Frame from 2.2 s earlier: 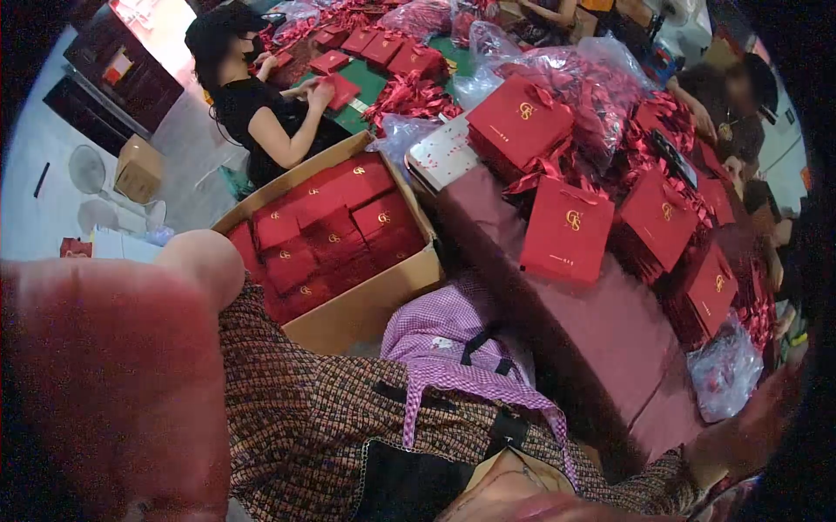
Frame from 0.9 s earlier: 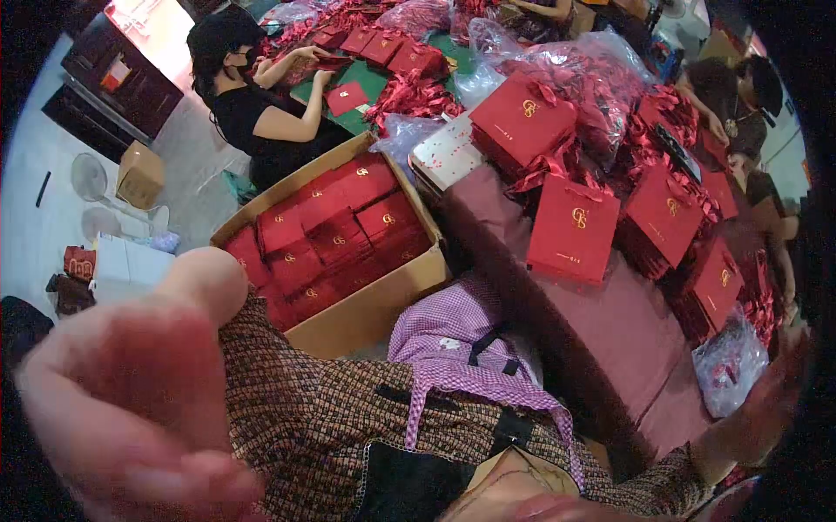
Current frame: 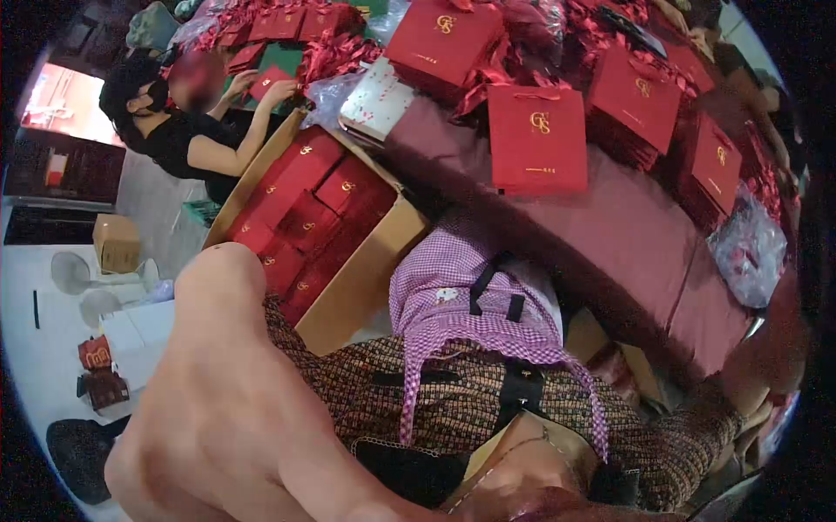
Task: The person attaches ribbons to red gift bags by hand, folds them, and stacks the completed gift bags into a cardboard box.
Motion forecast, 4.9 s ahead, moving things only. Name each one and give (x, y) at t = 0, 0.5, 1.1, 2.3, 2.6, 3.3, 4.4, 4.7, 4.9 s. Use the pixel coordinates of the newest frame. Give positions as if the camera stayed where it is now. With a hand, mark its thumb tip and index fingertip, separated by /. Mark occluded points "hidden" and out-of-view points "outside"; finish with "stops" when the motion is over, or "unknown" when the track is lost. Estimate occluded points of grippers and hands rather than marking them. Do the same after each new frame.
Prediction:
single flat red gift bag: hidden hidden (144, 76) (343, 140) (321, 108) (278, 32) hidden hidden hidden
left hand: outside/(242, 480) outside outside (290, 159)/(318, 144) (292, 130)/(301, 121) (260, 58)/(254, 58) (599, 116)/(598, 94) (519, 174)/(522, 157) (475, 143)/(468, 135)

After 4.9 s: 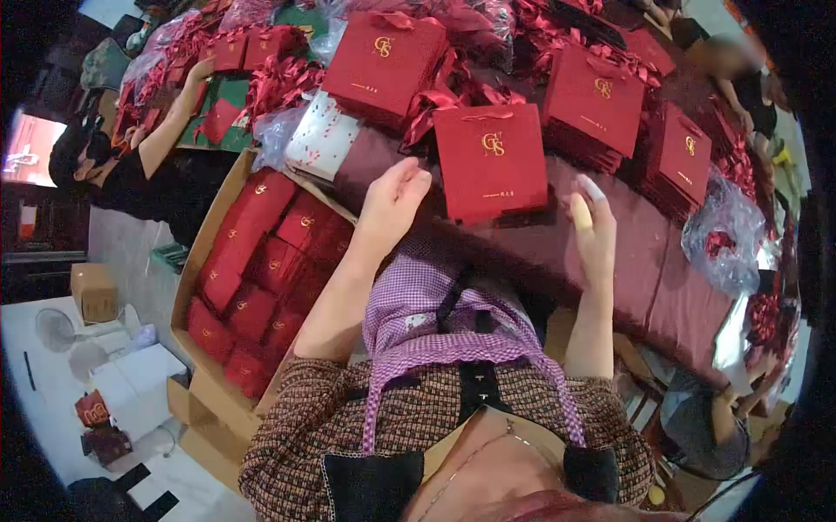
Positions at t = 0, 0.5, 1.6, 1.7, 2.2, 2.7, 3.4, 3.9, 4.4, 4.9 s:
stack of red gift bags with ribbons: (491, 161) (492, 162) (246, 210) (245, 221) (246, 229) (224, 226) (237, 227) (252, 234) (267, 249) (268, 253)
left hand: (425, 177)/(418, 166) (461, 159)/(452, 156) (250, 244)/(259, 224) (250, 249)/(257, 230) (241, 255)/(249, 240) (228, 254)/(235, 234) (239, 251)/(244, 232) (256, 244)/(247, 223) (255, 259)/(256, 237) (249, 259)/(255, 241)
right hand: (575, 197)/(579, 180) (529, 176)/(538, 152) (480, 255)/(474, 221) (477, 252)/(472, 220) (459, 244)/(452, 219) (416, 248)/(406, 227) (277, 267)/(270, 209) (261, 261)/(271, 187) (282, 242)/(284, 213) (288, 241)/(288, 219)

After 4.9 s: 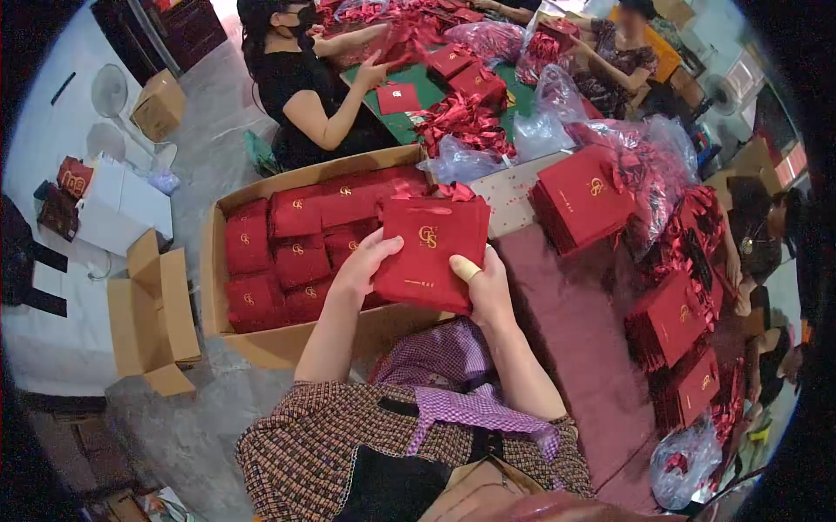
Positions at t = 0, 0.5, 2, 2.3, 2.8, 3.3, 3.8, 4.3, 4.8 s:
stack of red gift bags with ribbons: (431, 251) (425, 262) (421, 275) (438, 265) (425, 253) (430, 248) (498, 272) (540, 276) (493, 247)
left hand: (402, 238)/(409, 228) (388, 230)/(400, 228) (382, 230)/(401, 234) (391, 239)/(408, 238) (400, 251)/(398, 233) (400, 253)/(399, 239) (472, 298)/(470, 275) (528, 299)/(521, 276) (472, 241)/(468, 223)
right hand: (452, 258)/(458, 241) (453, 266)/(452, 251) (443, 278)/(448, 263) (459, 270)/(466, 256) (689, 388)/(686, 347) (690, 484)/(694, 466) unknown

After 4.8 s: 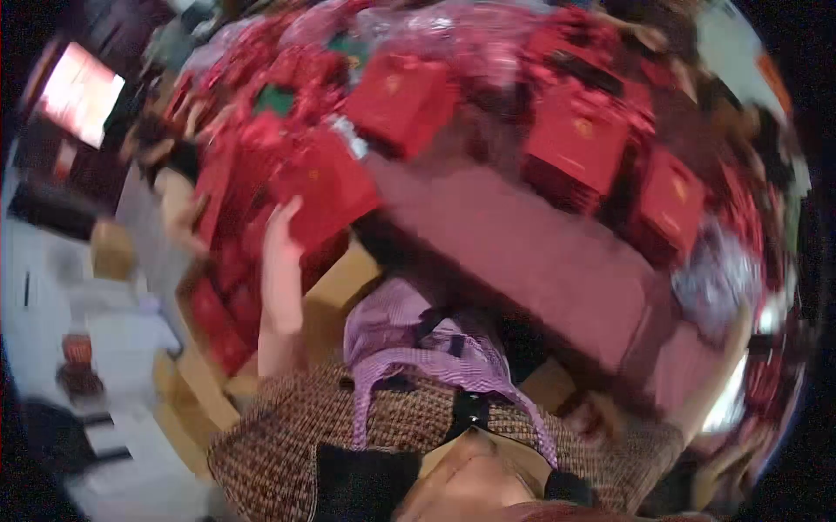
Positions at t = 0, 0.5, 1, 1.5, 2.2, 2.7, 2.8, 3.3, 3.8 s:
stack of red gift bags with ribbons: (324, 189) (320, 216) (332, 246) (335, 265) (334, 254) (394, 216) (391, 222) (345, 220) (373, 209)
stack of red gift bags with ribbon bows: hidden (275, 177) (281, 187) (440, 190) (397, 247) (383, 258) (379, 262) (349, 217) (348, 211)
left hand: (295, 197)/(296, 185) (286, 214)/(283, 203) (298, 237)/(295, 220) (308, 266)/(316, 247) (340, 246)/(342, 229) (322, 252)/(343, 237) (329, 259)/(337, 236) (302, 238)/(318, 216) (318, 227)/(352, 204)
right hand: (738, 313)/(741, 296) (310, 254)/(327, 212) (276, 181)/(277, 174) (439, 177)/(430, 177) (393, 237)/(398, 210) (392, 245)/(406, 224) (387, 248)/(406, 223) (398, 234)/(439, 174) (404, 218)/(407, 199)

